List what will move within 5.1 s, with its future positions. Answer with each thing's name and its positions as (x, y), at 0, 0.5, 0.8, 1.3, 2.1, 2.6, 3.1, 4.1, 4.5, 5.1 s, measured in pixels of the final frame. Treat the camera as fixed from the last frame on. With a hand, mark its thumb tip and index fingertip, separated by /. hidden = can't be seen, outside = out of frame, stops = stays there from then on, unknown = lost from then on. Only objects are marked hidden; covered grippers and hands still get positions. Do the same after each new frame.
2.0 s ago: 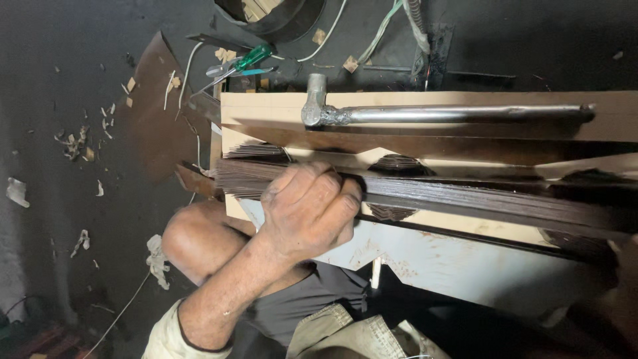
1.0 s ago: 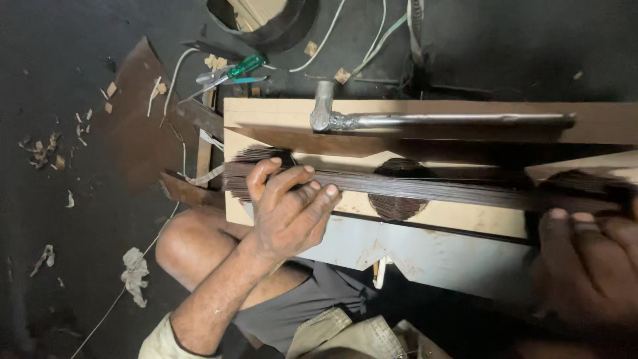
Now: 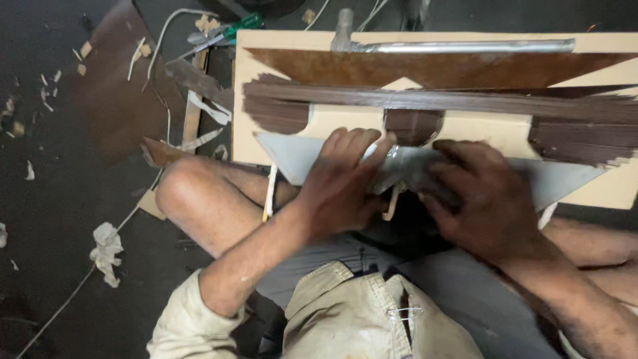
grey notched steel lamination sheet: (401, 167) (405, 169) (405, 168) (417, 186) (353, 147) (329, 99) (325, 96) (327, 95) (322, 94) (336, 100)
left hand: (384, 202)/(393, 145) (390, 201)/(395, 147) (392, 207)/(394, 145) (393, 214)/(391, 159) (265, 144)/(230, 113) (277, 132)/(221, 102) (262, 126)/(228, 95) (264, 126)/(243, 124) (267, 124)/(244, 141) (267, 125)/(244, 145)
right hand: (429, 201)/(433, 168) (430, 197)/(430, 150) (429, 199)/(436, 151) (439, 210)/(461, 165) (394, 189)/(371, 149) (349, 130)/(341, 102) (353, 136)/(341, 107) (356, 133)/(344, 105) (350, 129)/(324, 96) (358, 157)/(331, 105)

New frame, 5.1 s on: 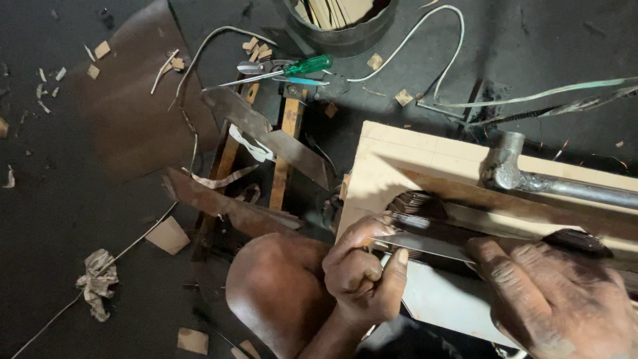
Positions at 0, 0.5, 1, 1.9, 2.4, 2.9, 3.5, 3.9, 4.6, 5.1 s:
grey notched steel lamination sheet: (538, 272) (530, 271) (522, 266) (539, 270) (529, 272) (532, 274) (535, 269) (546, 264) (560, 261) (581, 274)
left hand: (403, 252)/(372, 273) (403, 253)/(366, 267) (405, 251)/(376, 252) (371, 225)/(369, 208) (389, 230)/(371, 214) (379, 231)/(363, 218) (391, 227)/(371, 212) (403, 224)/(367, 195) (459, 244)/(463, 245) (491, 264)/(469, 260)
right hand: (502, 300)/(483, 239) (502, 282)/(478, 235) (485, 267)/(470, 235) outside (637, 307)/outside outside (623, 291)/outside outside outside outside

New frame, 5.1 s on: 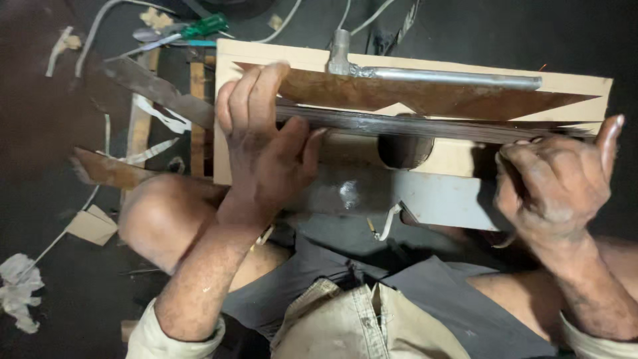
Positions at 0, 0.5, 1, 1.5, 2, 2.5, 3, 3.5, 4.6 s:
grey notched steel lamination sheet: (401, 188) (401, 188) (398, 187) (401, 200) (435, 184) (506, 147) (510, 149) (510, 148) (554, 149)
left hand: (322, 133)/(298, 128) (371, 205)/(380, 165) (375, 211)/(382, 167) (371, 225)/(391, 187) (408, 209)/(437, 173) (503, 178)/(561, 142) (557, 170)/(622, 124) (552, 164)/(622, 123) (584, 179)/(628, 141)
right hand: (501, 166)/(504, 158) (413, 220)/(427, 183) (409, 221)/(421, 180) (448, 232)/(466, 193) (533, 213)/(539, 208) (580, 194)/(607, 178) (551, 190)/(575, 181) (557, 185)/(576, 174) outside

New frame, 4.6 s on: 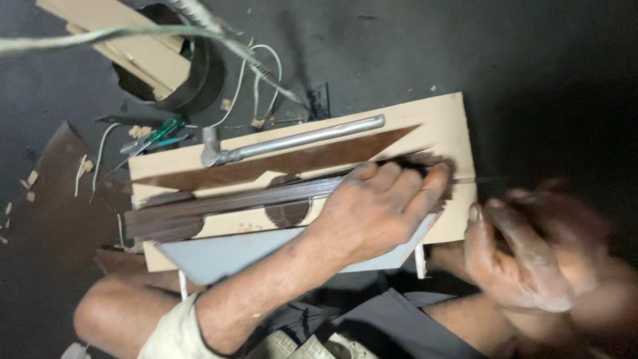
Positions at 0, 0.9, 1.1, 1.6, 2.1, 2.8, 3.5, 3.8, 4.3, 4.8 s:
grey notched steel lamination sheet: (384, 184) (313, 205) (308, 213) (304, 217) (298, 211) (294, 210) (283, 205) hidden hidden hidden
grey notched steel lamination sheet: (297, 244) (297, 244) (297, 244) (297, 244) (297, 244) (297, 244) (297, 244) (297, 244) (295, 241) (285, 255)
left hand: (421, 205)/(439, 163) (251, 213)/(252, 206) (248, 219)/(246, 212) (250, 215)/(251, 206) (240, 211)/(235, 210) (220, 218)/(223, 210) (222, 220)/(215, 209) (273, 281)/(257, 240) (287, 272)/(273, 230) (272, 291)/(247, 244)
right hand: (487, 193)/(500, 186) (424, 199)/(424, 189) (421, 201)/(420, 191) (428, 207)/(426, 197) (437, 209)/(434, 198) (418, 221)/(413, 207) (406, 213)/(401, 204) (309, 271)/(305, 244) (320, 264)/(307, 213) (309, 276)/(294, 244)

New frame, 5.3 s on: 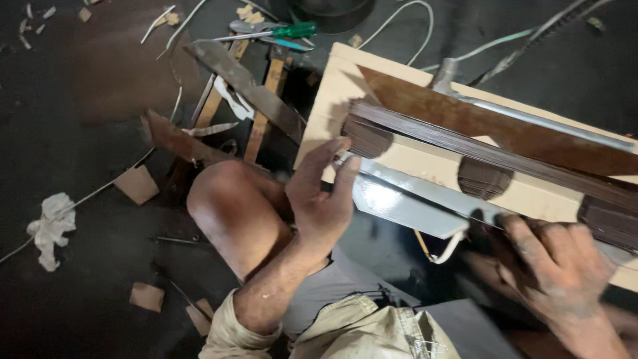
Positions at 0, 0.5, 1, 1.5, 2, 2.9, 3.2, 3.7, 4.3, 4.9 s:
grey notched steel lamination sheet: (474, 207) (446, 192) (456, 134) (456, 144) (445, 144) (444, 146) (460, 161) (456, 166) (455, 171) (452, 174)
left hand: (357, 162)/(343, 143) (344, 155)/(313, 123) (354, 150)/(311, 107) (347, 144)/(332, 108) (350, 142)/(335, 133) (337, 130)/(321, 98) (329, 112)/(331, 107) (337, 124)/(329, 112) (342, 130)/(327, 116) (341, 134)/(326, 118)
right hand: (487, 252)/(512, 223) (447, 202)/(427, 169) (430, 150)/(431, 118) (432, 173)/(430, 132) (426, 164)/(417, 135) (411, 157)/(404, 113) (502, 194)/(524, 168) (559, 214)/(587, 204) (533, 212)/(562, 204) (525, 214)/(555, 199)

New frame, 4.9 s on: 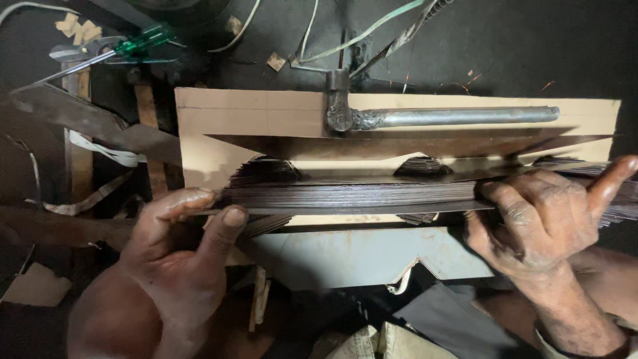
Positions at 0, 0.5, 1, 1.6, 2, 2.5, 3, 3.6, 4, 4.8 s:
grey notched steel lamination sheet: (384, 209) (390, 204) (408, 194) (418, 191) hidden hidden hidden hidden hidden hidden
grey notched steel lamination sheet: (418, 244) (418, 244) (418, 244) (418, 244) (418, 244) (401, 233) (397, 232) (428, 285) (429, 240) (507, 201)
left hand: (232, 211)/(203, 198) (241, 204)/(203, 188) (266, 196)/(196, 169) (310, 208)/(319, 200) (365, 251)/(361, 239) (384, 272)/(384, 221) (392, 270)/(380, 223) (418, 312)/(437, 278) (409, 258)/(435, 243) (566, 221)/outside
right hand: (470, 211)/(496, 190) (504, 213)/(510, 194) (500, 208)/(499, 197) (526, 198)/(533, 187) (453, 271)/(463, 237) (429, 276)/(440, 237) (427, 277)/(436, 236) (485, 307)/(505, 277) (562, 258)/(564, 250) (575, 219)/(601, 201)

